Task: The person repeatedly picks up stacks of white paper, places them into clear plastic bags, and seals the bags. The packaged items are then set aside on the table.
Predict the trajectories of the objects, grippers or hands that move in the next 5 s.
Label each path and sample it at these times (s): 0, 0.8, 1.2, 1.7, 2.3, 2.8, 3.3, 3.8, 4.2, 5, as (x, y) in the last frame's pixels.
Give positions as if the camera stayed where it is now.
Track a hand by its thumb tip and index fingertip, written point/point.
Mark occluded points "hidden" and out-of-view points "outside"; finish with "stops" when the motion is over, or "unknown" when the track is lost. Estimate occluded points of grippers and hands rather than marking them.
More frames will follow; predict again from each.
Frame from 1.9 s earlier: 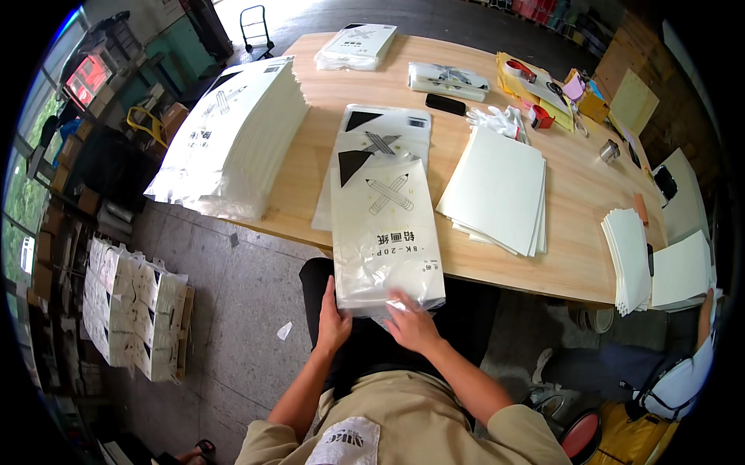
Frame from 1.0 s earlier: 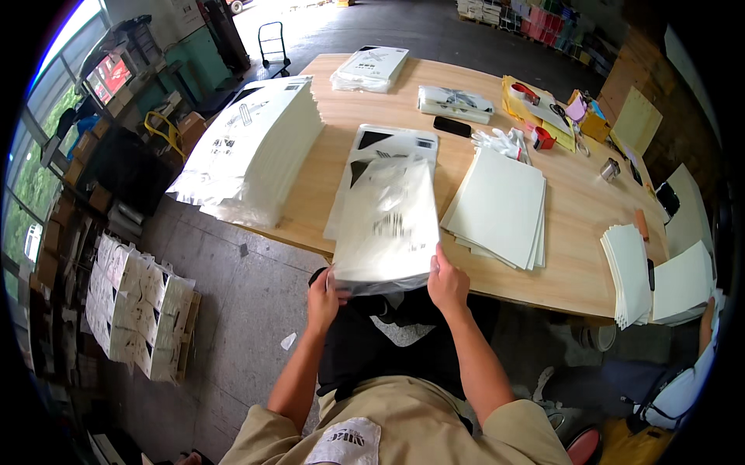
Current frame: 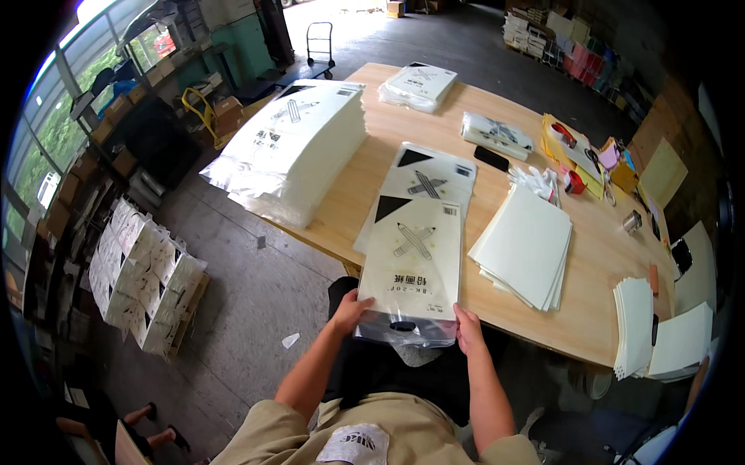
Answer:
filled drawing paper package: (411, 265) (403, 202) (283, 87) (294, 120) (281, 120) stops
bundle of white paper sheets: (525, 244) (525, 244) (525, 244) (525, 244) (525, 244) (525, 244) (526, 244) (531, 241) (536, 211) (414, 278)
left hand: (373, 298)/(374, 293) (380, 273)/(372, 260) (261, 137)/(261, 138) (282, 144)/(258, 125) (304, 136)/(293, 118) (468, 264)/(467, 262) (477, 248)/(473, 254) (492, 244)/(492, 242) (474, 220)/(477, 207) (356, 301)/(362, 292)
right hand: (455, 307)/(449, 309) (417, 294)/(424, 276) (448, 288)/(451, 269) (481, 369)/(477, 366) (509, 303)/(518, 293) (489, 279)/(499, 266) (490, 286)/(499, 267) (494, 271)/(503, 261) (516, 323)/(500, 313) (435, 309)/(432, 303)

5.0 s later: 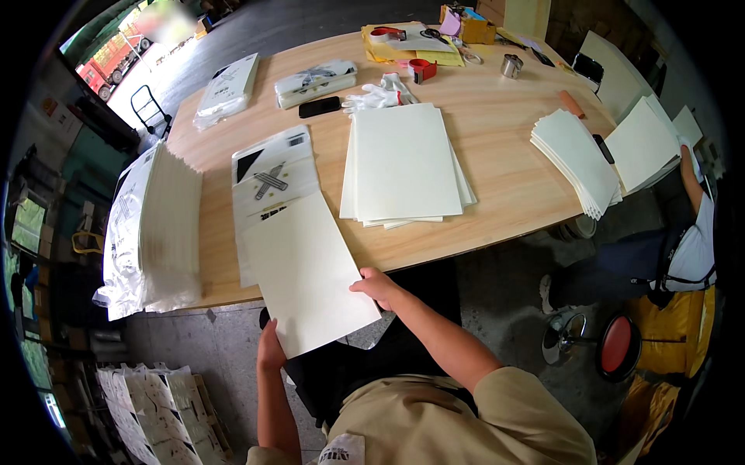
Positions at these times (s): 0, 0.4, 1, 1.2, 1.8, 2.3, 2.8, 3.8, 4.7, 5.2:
bundle of white paper sheets: (309, 274) (306, 278) (323, 277) (323, 283) (313, 278) (399, 257) (429, 282) (434, 284) (317, 277) (432, 248)
clear printed plastic bag: (275, 188) (275, 188) (275, 188) (275, 188) (275, 188) (275, 188) (275, 188) (280, 214) (263, 246) (278, 265)
left hand: (283, 324)/(285, 312) (303, 323)/(284, 300) (347, 322)/(327, 296) (331, 305)/(326, 294) (341, 303)/(326, 281) (286, 255)/(267, 248) (290, 236)/(280, 234) (298, 264)/(294, 260) (301, 265)/(297, 250) (316, 261)/(310, 259)
right hand: (351, 286)/(347, 280) (357, 292)/(353, 276) (342, 293)/(351, 283) (342, 299)/(349, 286) (365, 323)/(359, 302) (418, 311)/(414, 295) (439, 322)/(440, 305) (444, 323)/(443, 308) (366, 310)/(359, 294) (451, 307)/(451, 289)

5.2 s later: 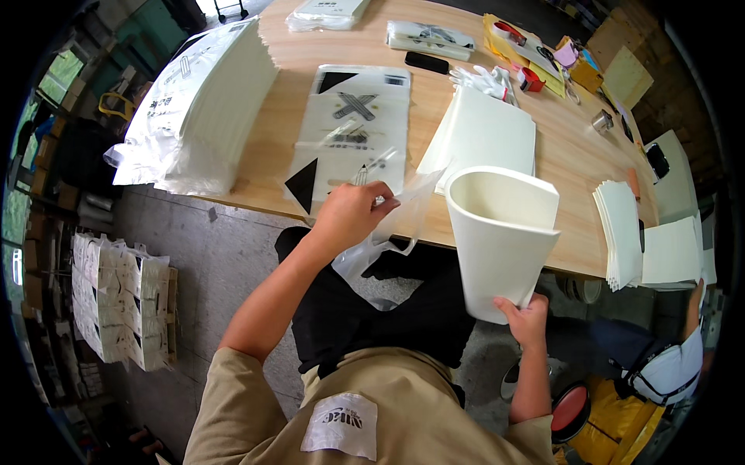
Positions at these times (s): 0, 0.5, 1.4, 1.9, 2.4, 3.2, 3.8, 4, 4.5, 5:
bundle of white paper sheets: (501, 242) (446, 273) (469, 275) (514, 263) (500, 270) (507, 304) (481, 218) (445, 219) stops
clear printed plastic bag: (355, 192) (395, 200) (391, 199) (422, 209) (430, 249) (488, 312) (510, 193) (467, 146) (456, 127) (465, 143)
left hand: (392, 204)/(384, 200) (415, 220)/(418, 211) (425, 217)/(431, 220) (444, 238)/(442, 232) (368, 196)/(374, 200) (492, 229)/(484, 225) (507, 274)/(519, 263) (458, 280)/(472, 267) (441, 222)/(383, 155) (400, 149)/(398, 145)
right hand: (490, 303)/(496, 286) (484, 322)/(492, 306) (488, 318)/(494, 305) (512, 284)/(495, 256) (507, 292)/(487, 271) (506, 363)/(517, 348) (476, 294)/(485, 283) (452, 267)/(456, 266) (437, 268)/(440, 251) (441, 262)/(439, 252)

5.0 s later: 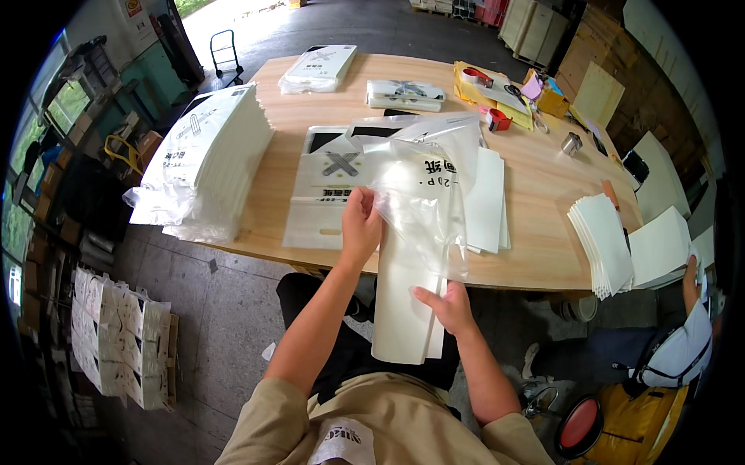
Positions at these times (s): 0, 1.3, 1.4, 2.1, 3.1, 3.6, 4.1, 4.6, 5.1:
bundle of white paper sheets: (414, 253) (410, 263) (412, 260) (382, 277) (376, 260) (380, 259) (382, 247) (372, 243) (374, 246)
clear printed plastic bag: (421, 186) (409, 207) (416, 211) (372, 214) (383, 206) (387, 223) (388, 204) (365, 204) (382, 216)
left hand: (378, 197)/(376, 195) (349, 257)/(349, 252) (351, 262)/(351, 258) (368, 288)/(346, 256) (356, 294)/(340, 256) (333, 295)/(334, 297) (348, 315)/(325, 265) (399, 283)/(400, 272) (342, 307)/(317, 261)
right hand: (418, 289)/(417, 281) (415, 292)/(411, 286) (415, 290)/(412, 284) (386, 292)/(396, 284) (381, 278)/(383, 266) (393, 261)/(392, 257) (381, 256)/(385, 257) (369, 275)/(373, 263) (378, 255)/(379, 240)

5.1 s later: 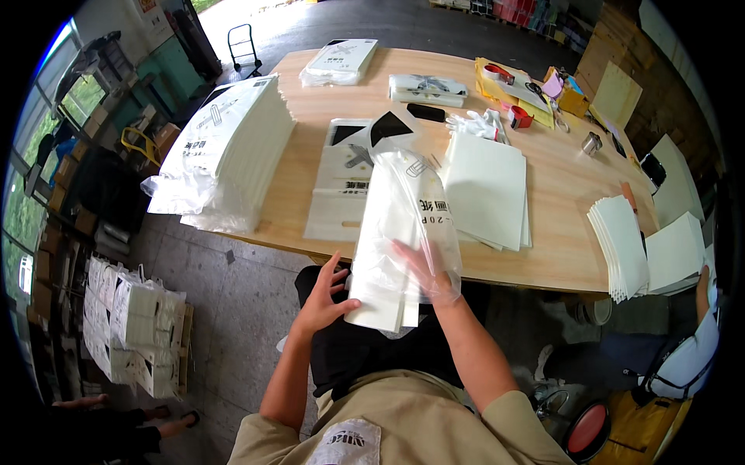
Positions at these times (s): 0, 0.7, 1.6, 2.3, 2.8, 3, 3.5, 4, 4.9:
bundle of white paper sheets: (398, 239) (410, 227) (384, 222) (389, 241) (390, 233) (388, 221) (375, 239) stops
clear printed plastic bag: (407, 209) (413, 201) (384, 212) (388, 234) (390, 226) (388, 214) (375, 234) stops
left hand: (365, 300)/(340, 253) (387, 278)/(375, 249) (358, 291)/(365, 286) (351, 298)/(358, 289) (342, 294)/(350, 286) (342, 306)/(351, 302) (388, 295)/(378, 282) (411, 279)/(410, 272) (415, 281)/(419, 265)
right hand: (401, 248)/(403, 234) (413, 237)/(407, 229) (379, 245)/(406, 214) (413, 317)/(418, 315) (406, 296)/(405, 289) (400, 287)/(398, 282) (401, 290)/(398, 299) (410, 284)/(408, 288) (411, 279)/(410, 268)

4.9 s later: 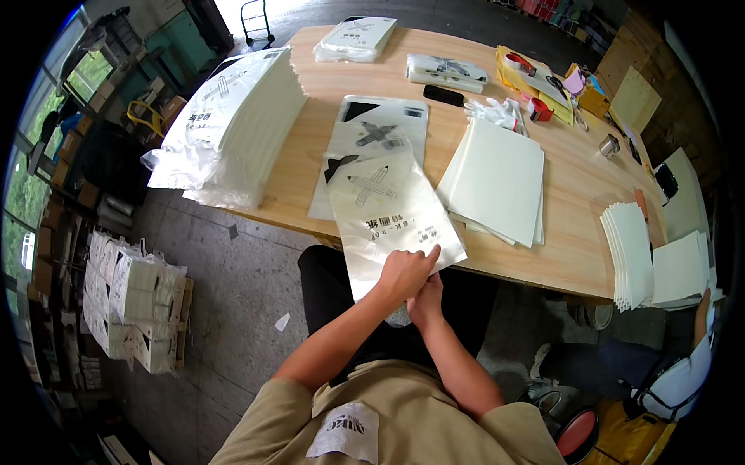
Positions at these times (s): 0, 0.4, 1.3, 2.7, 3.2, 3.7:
bundle of white paper sheets: (390, 221) (403, 206) (397, 171) (217, 82) (231, 98) (227, 97)
clear printed plastic bag: (390, 217) (403, 216) (398, 187) (214, 85) (228, 103) (223, 102)
left hand: (424, 270)/(429, 254) (436, 304)/(448, 279) (359, 276)/(360, 261) (157, 111)/(161, 109) (224, 123)/(214, 100) (273, 159)/(270, 137)
right hand: (419, 268)/(419, 256) (421, 270)/(421, 255) (427, 254)/(436, 231) (446, 289)/(444, 275) (467, 301)/(463, 293) (469, 233)/(476, 218)

